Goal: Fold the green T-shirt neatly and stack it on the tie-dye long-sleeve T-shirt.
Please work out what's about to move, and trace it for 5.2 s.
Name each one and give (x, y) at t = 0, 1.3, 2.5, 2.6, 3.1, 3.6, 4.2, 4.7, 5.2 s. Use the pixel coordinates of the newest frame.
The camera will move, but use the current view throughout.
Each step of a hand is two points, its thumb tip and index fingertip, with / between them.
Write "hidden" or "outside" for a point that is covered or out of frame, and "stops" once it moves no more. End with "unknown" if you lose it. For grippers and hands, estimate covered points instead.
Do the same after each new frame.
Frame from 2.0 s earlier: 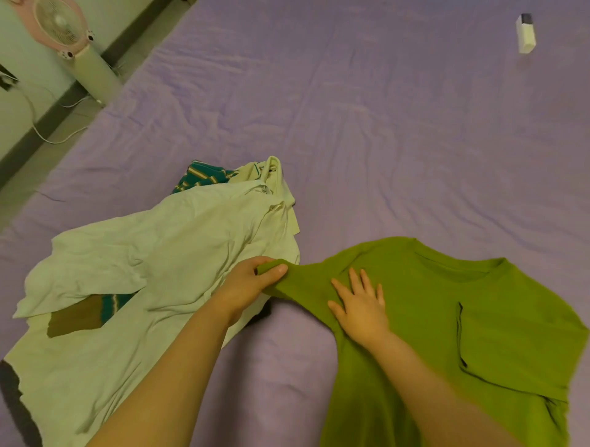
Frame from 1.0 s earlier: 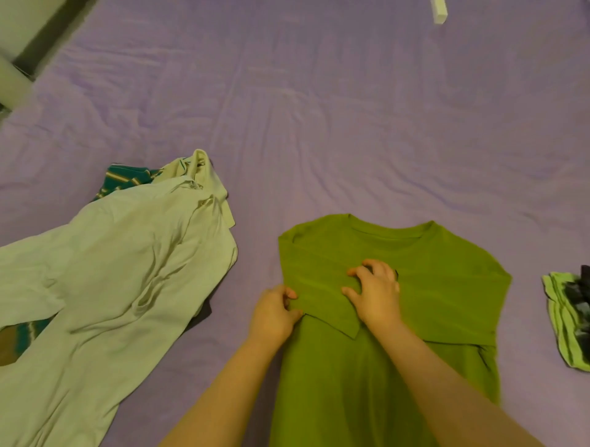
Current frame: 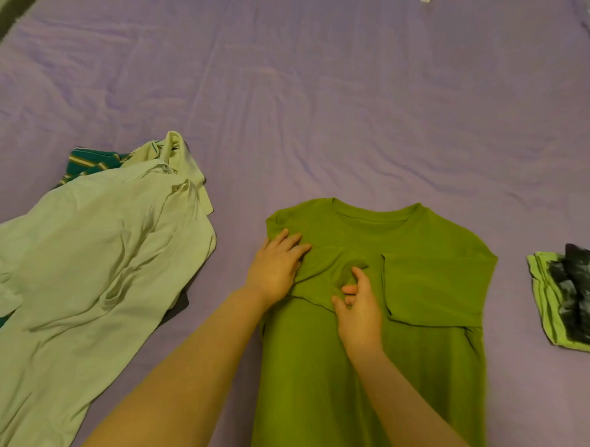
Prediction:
green T-shirt: (376, 336) (380, 383) (373, 445) (372, 446) (364, 433) outside outside (380, 443) outside
left hand: (300, 256)/(309, 239) outside/(252, 408) outside outside outside outside outside outside outside
right hand: (333, 295)/(352, 266) outside outside outside outside outside outside outside outside

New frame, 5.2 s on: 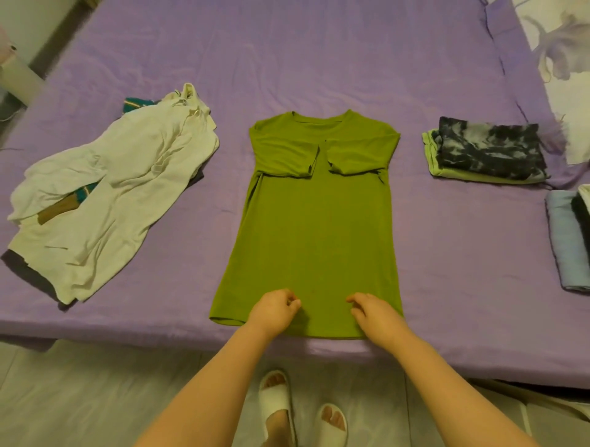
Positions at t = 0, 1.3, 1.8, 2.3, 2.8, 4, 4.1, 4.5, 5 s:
green T-shirt: (318, 221) (316, 205) (315, 203) (319, 175) (314, 165) (324, 161) (324, 161) (315, 166) (304, 141)
left hand: (298, 299)/(294, 301) (302, 322)/(306, 318) (301, 300)/(299, 299) (271, 196)/(268, 192) (264, 139)/(269, 139) (303, 135)/(294, 125) (302, 129)/(292, 119) (353, 144)/(358, 135) (301, 102)/(316, 111)
right hand: (352, 306)/(346, 298) (323, 323)/(319, 314) (329, 301)/(327, 299) (349, 183)/(352, 184) (358, 139)/(360, 141) (357, 129)/(365, 136) (356, 131)/(361, 135) (375, 154)/(397, 148) (294, 141)/(306, 109)

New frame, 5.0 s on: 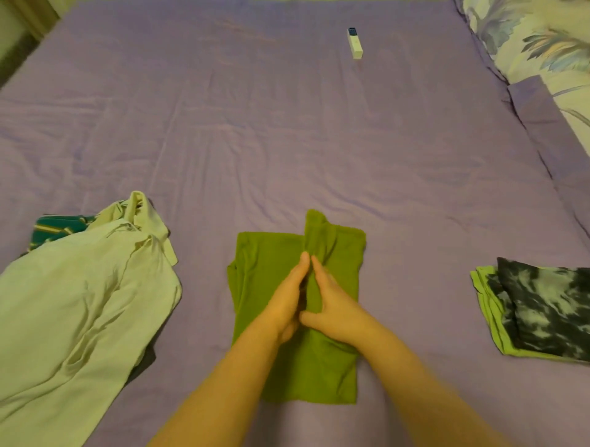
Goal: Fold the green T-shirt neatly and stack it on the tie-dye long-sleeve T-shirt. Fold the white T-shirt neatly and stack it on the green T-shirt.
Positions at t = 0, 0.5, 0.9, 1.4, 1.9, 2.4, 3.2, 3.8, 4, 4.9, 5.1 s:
green T-shirt: (313, 313) (284, 308) (284, 313) (291, 335) (339, 412) outside outside outside stops
left hand: (308, 257)/(329, 262) (260, 298)/(240, 264) (252, 302)/(222, 300) (269, 375)/(263, 362) (323, 439)/(312, 420) outside/(493, 424) outside outside outside outside outside
right hand: (299, 315)/(312, 254) (230, 379)/(229, 321) (313, 320)/(337, 300) (336, 368)/(346, 373) (375, 417)/(386, 408) (567, 443)/(542, 404) outside outside outside outside outside

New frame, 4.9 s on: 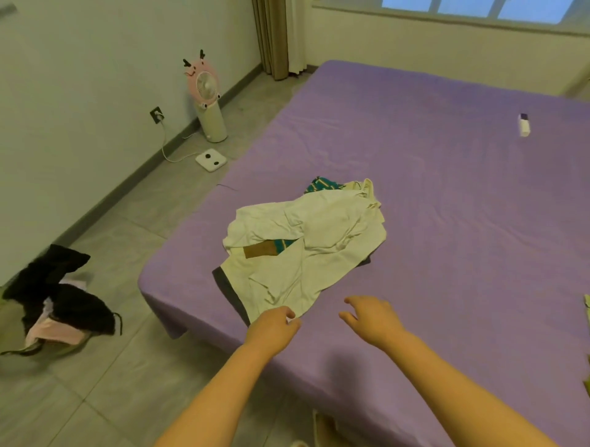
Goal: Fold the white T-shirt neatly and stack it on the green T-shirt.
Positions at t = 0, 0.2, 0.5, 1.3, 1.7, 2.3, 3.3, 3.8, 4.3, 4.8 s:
white V-neck T-shirt: (318, 241) (318, 241) (318, 241) (335, 245) (337, 236) (352, 173) (397, 191) (522, 302) outside outside
left hand: (299, 316)/(292, 314) (300, 286)/(293, 286) (313, 247)/(309, 249) (351, 219)/(349, 207) (342, 195)/(341, 196) (301, 106)/(304, 106) (353, 60)/(365, 35) (514, 34)/(517, 45) outside outside
right hand: (340, 308)/(345, 296) (342, 278)/(346, 271) (356, 240)/(361, 240) (373, 230)/(378, 219) (375, 209)/(379, 210) (420, 125)/(424, 124) outside outside outside outside

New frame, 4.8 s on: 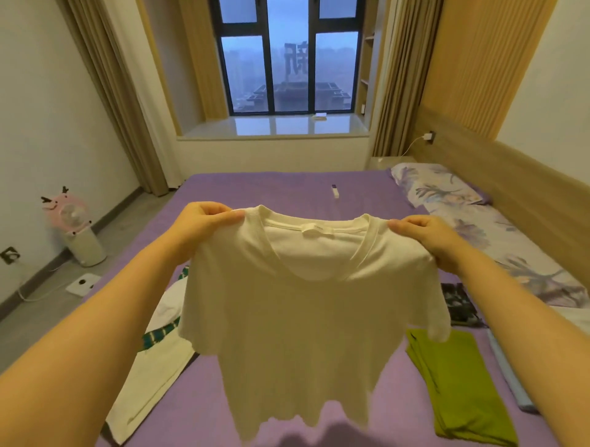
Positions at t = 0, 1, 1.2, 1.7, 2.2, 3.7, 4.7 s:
white V-neck T-shirt: (304, 323) (308, 334) (310, 337) (316, 341) (312, 330) (308, 337) (313, 327)
left hand: (246, 211)/(242, 220) (278, 278)/(271, 280) (279, 280)/(274, 288) (306, 282)/(306, 281) (334, 291)/(331, 281) (360, 311)/(359, 302) (275, 305)/(277, 298)
right hand: (386, 224)/(393, 239) (352, 277)/(358, 281) (349, 280)/(356, 288) (350, 287)/(356, 286) (358, 295)/(363, 298) (374, 302)/(386, 299) (297, 300)/(290, 294)

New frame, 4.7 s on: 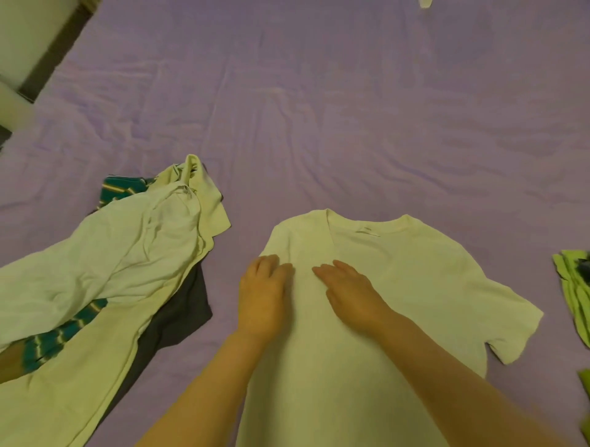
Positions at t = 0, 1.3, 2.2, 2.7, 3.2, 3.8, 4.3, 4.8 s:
white V-neck T-shirt: (364, 355) (348, 362) (357, 391) (356, 389) (343, 371) (343, 371) (342, 351) (341, 347)
left hand: (281, 289)/(285, 272) (230, 298)/(215, 290) outside outside outside/(405, 443) (435, 397)/(435, 356) (480, 274)/(472, 269) (434, 258)/(451, 277)
right hand: (329, 283)/(313, 262) (264, 298)/(270, 266) outside outside outside (509, 365)/(535, 360) (508, 315)/(516, 311) (484, 294)/(470, 276)

